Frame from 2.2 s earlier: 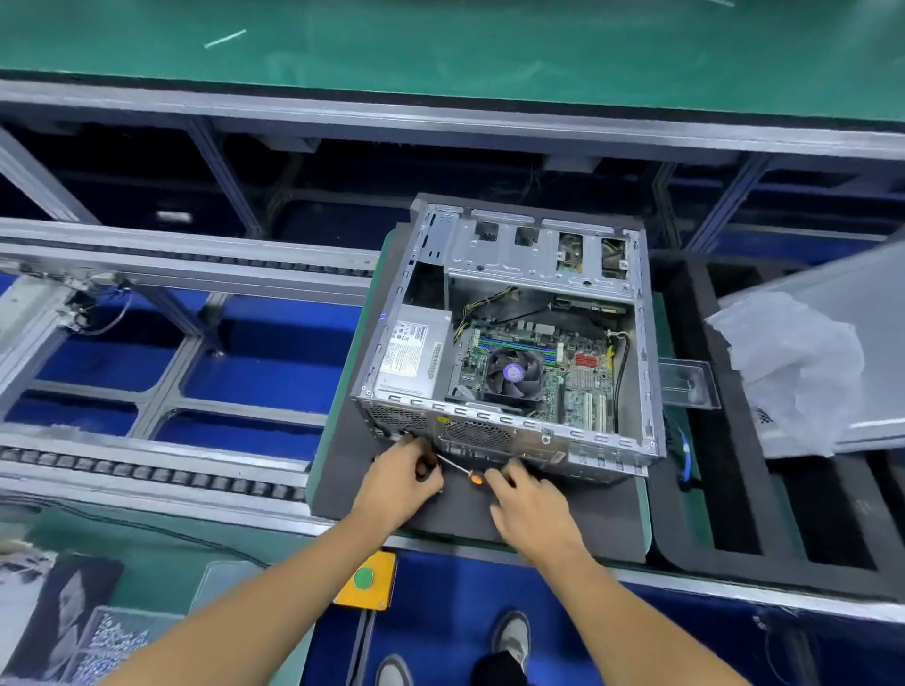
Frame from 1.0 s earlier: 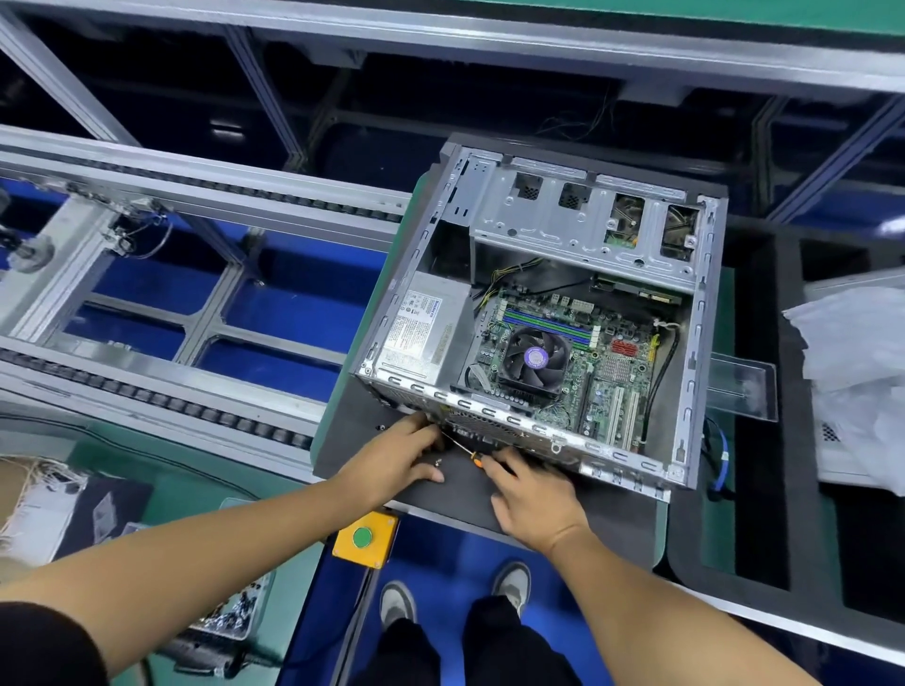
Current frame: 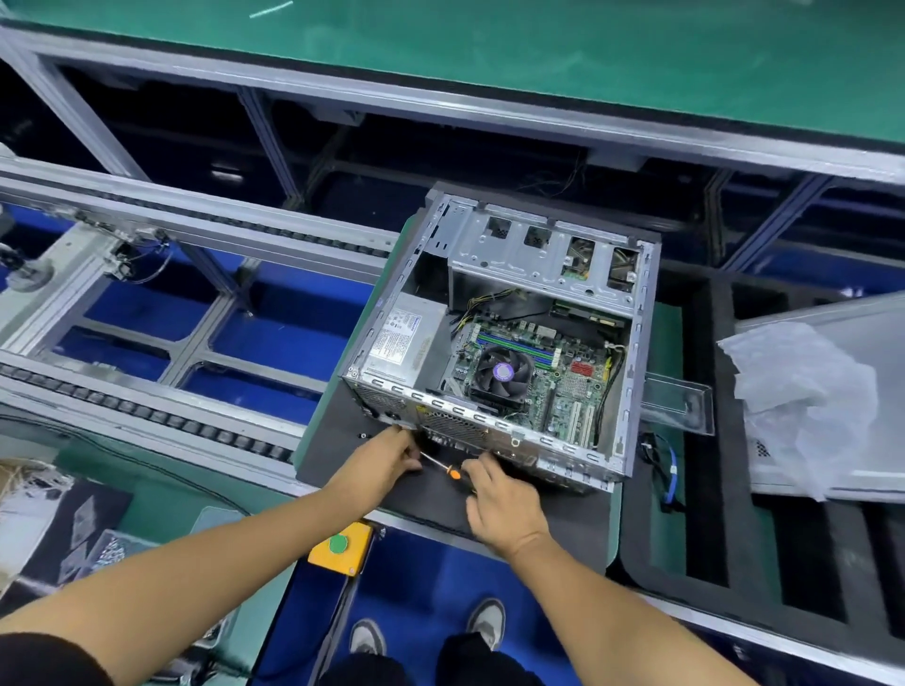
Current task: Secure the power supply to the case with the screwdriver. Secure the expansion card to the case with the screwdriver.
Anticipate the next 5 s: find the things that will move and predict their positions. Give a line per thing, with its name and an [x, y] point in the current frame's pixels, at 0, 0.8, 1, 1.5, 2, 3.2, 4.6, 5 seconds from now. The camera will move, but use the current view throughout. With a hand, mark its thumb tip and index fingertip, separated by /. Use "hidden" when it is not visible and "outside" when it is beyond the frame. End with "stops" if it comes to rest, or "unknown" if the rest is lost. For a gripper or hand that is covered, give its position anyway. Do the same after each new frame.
orange and black screwdriver: [454, 472] [438, 450] [417, 448] [462, 314] [524, 281] [569, 197] [599, 207] [606, 216]
left hand: [415, 459]/[409, 456] [440, 484]/[442, 476] [429, 475]/[431, 462] [412, 441]/[406, 429] [449, 290]/[444, 288] [507, 245]/[507, 240] [523, 241]/[524, 236] [529, 219]/[531, 212]
right hand: [473, 518]/[468, 484] [457, 482]/[447, 451] [437, 478]/[424, 444] [483, 340]/[470, 314] [534, 302]/[534, 294] [572, 223]/[579, 210] [616, 226]/[620, 219] [635, 216]/[632, 214]

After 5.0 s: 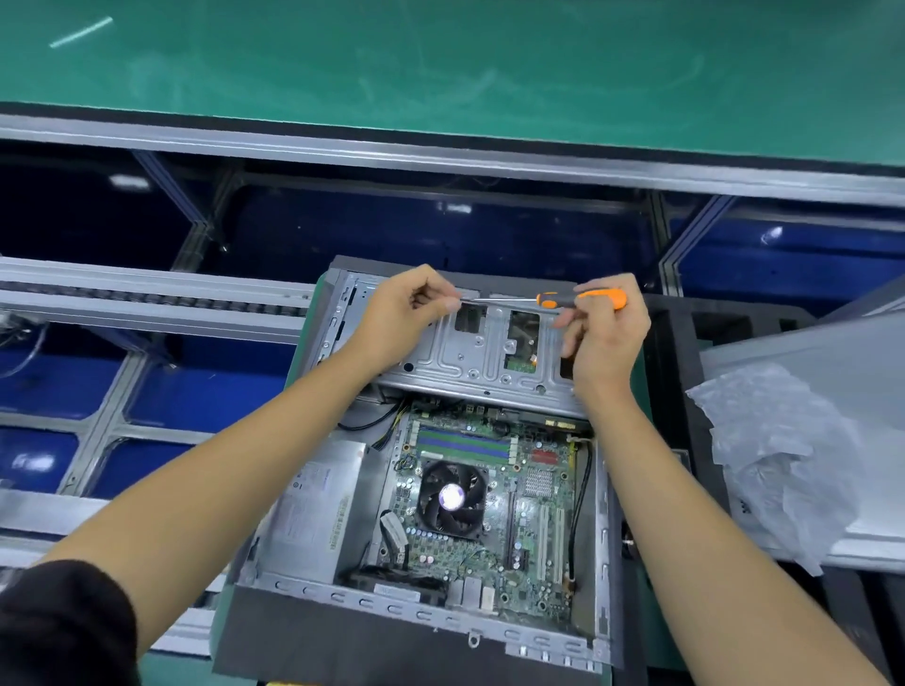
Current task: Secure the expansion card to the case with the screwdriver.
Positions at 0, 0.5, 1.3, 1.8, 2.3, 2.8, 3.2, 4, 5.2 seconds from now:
orange and black screwdriver: [547, 301] [542, 308] [530, 302] [543, 297] [535, 332] [526, 335] [520, 323] [522, 320] [527, 324]
small silver screw: [461, 301] [472, 311] [466, 302] [490, 332] [511, 369] hidden hidden hidden hidden
left hand: [455, 305]/[456, 300] [467, 310]/[457, 302] [462, 307]/[461, 300] [489, 346]/[487, 331] [506, 379]/[506, 377] [514, 384]/[506, 377] [510, 381]/[500, 374] [504, 377]/[498, 374] [515, 370]/[497, 360]
right hand: [583, 300]/[579, 299] [578, 301]/[577, 301] [564, 298]/[562, 295] [570, 268]/[571, 269] [537, 304]/[547, 299] [523, 311]/[529, 306] [519, 316]/[522, 314] [517, 309]/[523, 305] [525, 305]/[528, 304]

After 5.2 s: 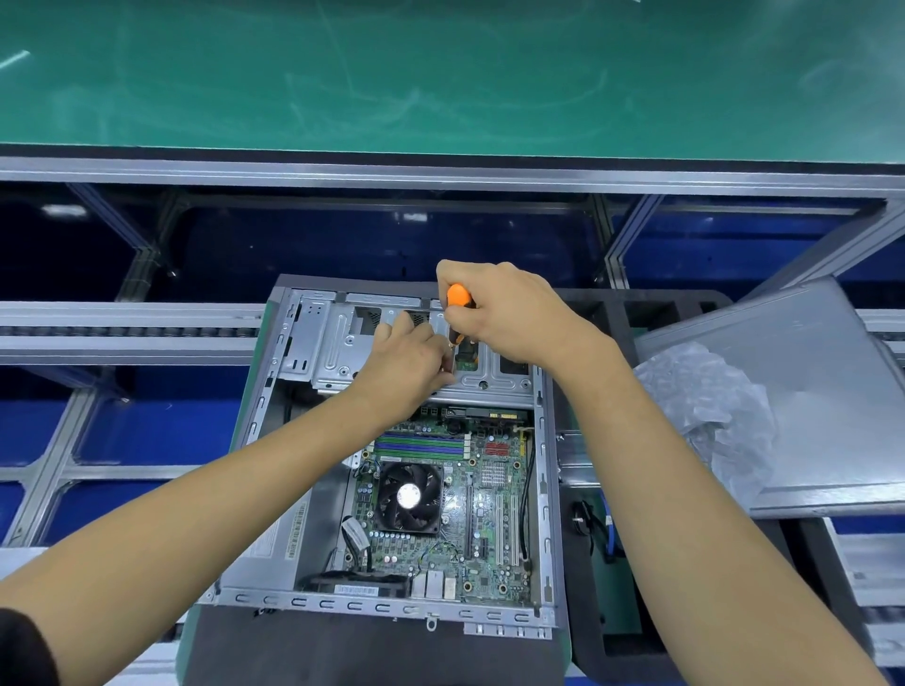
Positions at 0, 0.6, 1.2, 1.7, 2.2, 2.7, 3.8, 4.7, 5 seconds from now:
orange and black screwdriver: [458, 325] [454, 330] [450, 328] [453, 335] [453, 337] [454, 338] [448, 346] [446, 336] [441, 348]
left hand: [459, 369]/[442, 361] [447, 371]/[436, 371] [439, 366]/[436, 371] [446, 376]/[439, 351] [471, 405]/[438, 406] [465, 417]/[446, 403] [458, 399]/[461, 417] [462, 398]/[465, 416] [459, 394]/[456, 423]
right hand: [455, 308]/[457, 306] [447, 302]/[455, 298] [440, 295]/[454, 294] [443, 302]/[454, 301] [443, 308]/[455, 307] [450, 310]/[458, 308] [452, 326]/[442, 314] [459, 320]/[428, 307] [429, 313]/[433, 308]

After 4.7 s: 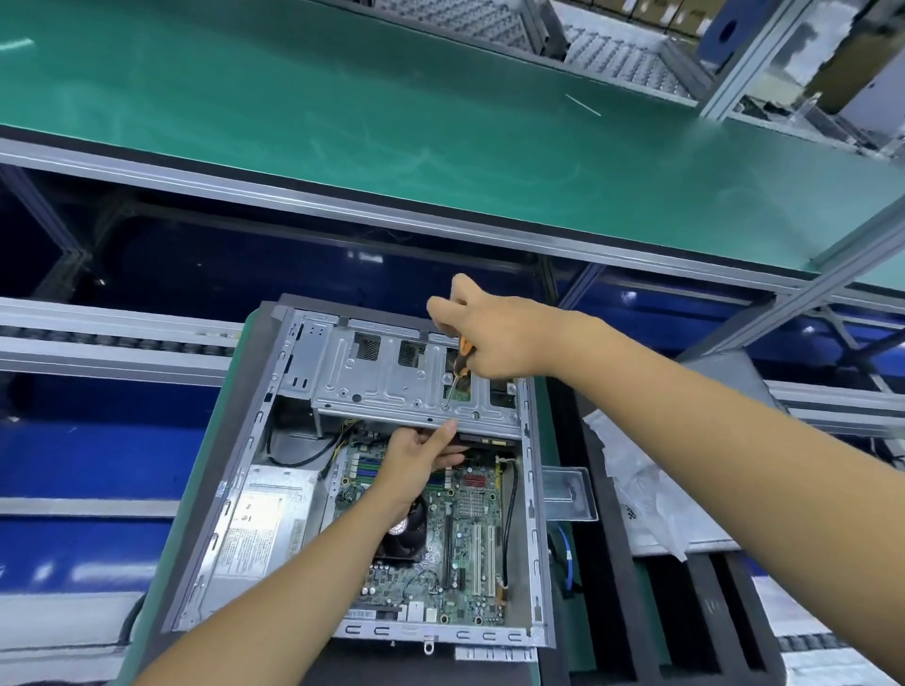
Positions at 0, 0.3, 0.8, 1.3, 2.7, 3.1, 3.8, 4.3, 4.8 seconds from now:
right hand: [473, 351]/[452, 336] [447, 342]/[451, 338] [453, 339]/[457, 339] [465, 356]/[455, 337] [475, 343]/[448, 343] [477, 347]/[449, 343] [462, 350]/[466, 344] [456, 358]/[442, 346] [468, 359]/[442, 345]

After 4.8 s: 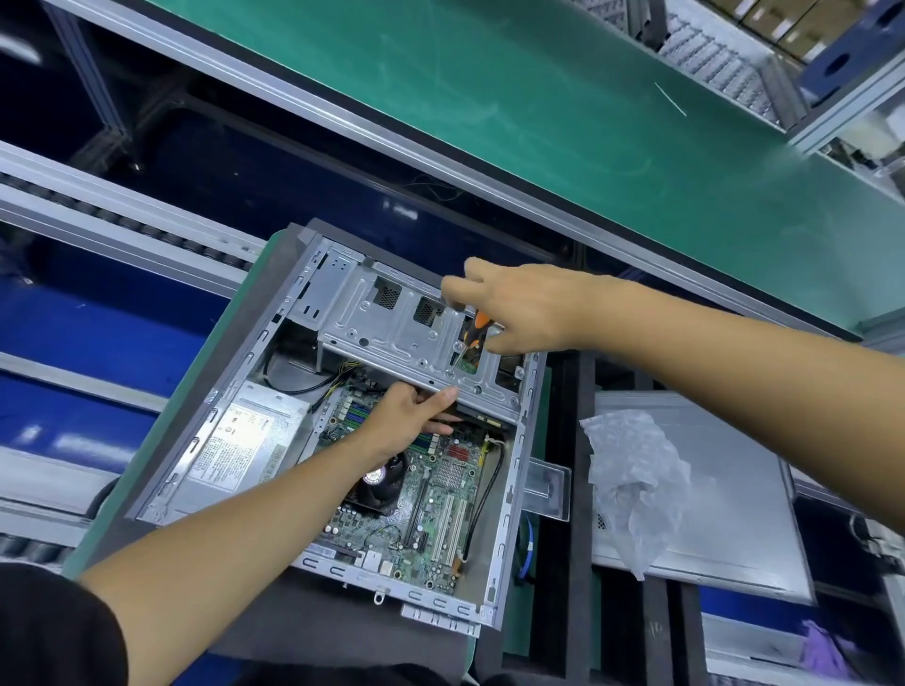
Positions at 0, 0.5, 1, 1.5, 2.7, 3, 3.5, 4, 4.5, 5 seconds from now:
orange and black screwdriver: [475, 339] [465, 340] [484, 319] [501, 329] [546, 309] [544, 300] [515, 300] [490, 304] [484, 300] [487, 297]
left hand: [455, 392]/[455, 410] [458, 390]/[450, 413] [418, 340]/[411, 317] [417, 347]/[414, 344] [477, 338]/[473, 331] [478, 329]/[486, 323] [482, 345]/[473, 336] [471, 352]/[459, 344] [470, 352]/[465, 345] [466, 344]/[464, 339]
right hand: [488, 330]/[465, 308] [473, 324]/[467, 313] [504, 296]/[500, 286] [522, 308]/[519, 299] [569, 297]/[582, 294] [565, 286]/[577, 280] [527, 282]/[535, 273] [495, 283]/[503, 276] [488, 281]/[497, 274] [495, 277]/[501, 274]

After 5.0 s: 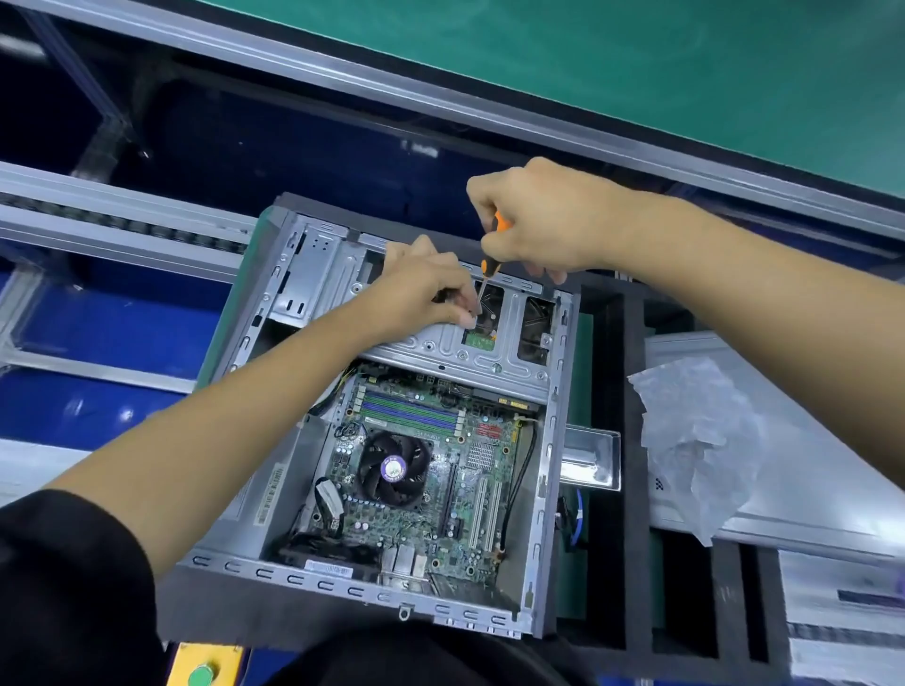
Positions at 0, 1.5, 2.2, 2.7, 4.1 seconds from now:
orange and black screwdriver: [489, 265] [492, 275] [490, 271] [485, 283] [488, 292]
left hand: [476, 318]/[475, 311] [489, 305]/[486, 299] [492, 315]/[489, 296] [491, 325]/[494, 286] [502, 289]/[523, 278]
right hand: [496, 237]/[502, 233] [510, 253]/[491, 228] [493, 254]/[505, 242] [486, 239]/[526, 225] [510, 259]/[490, 248]

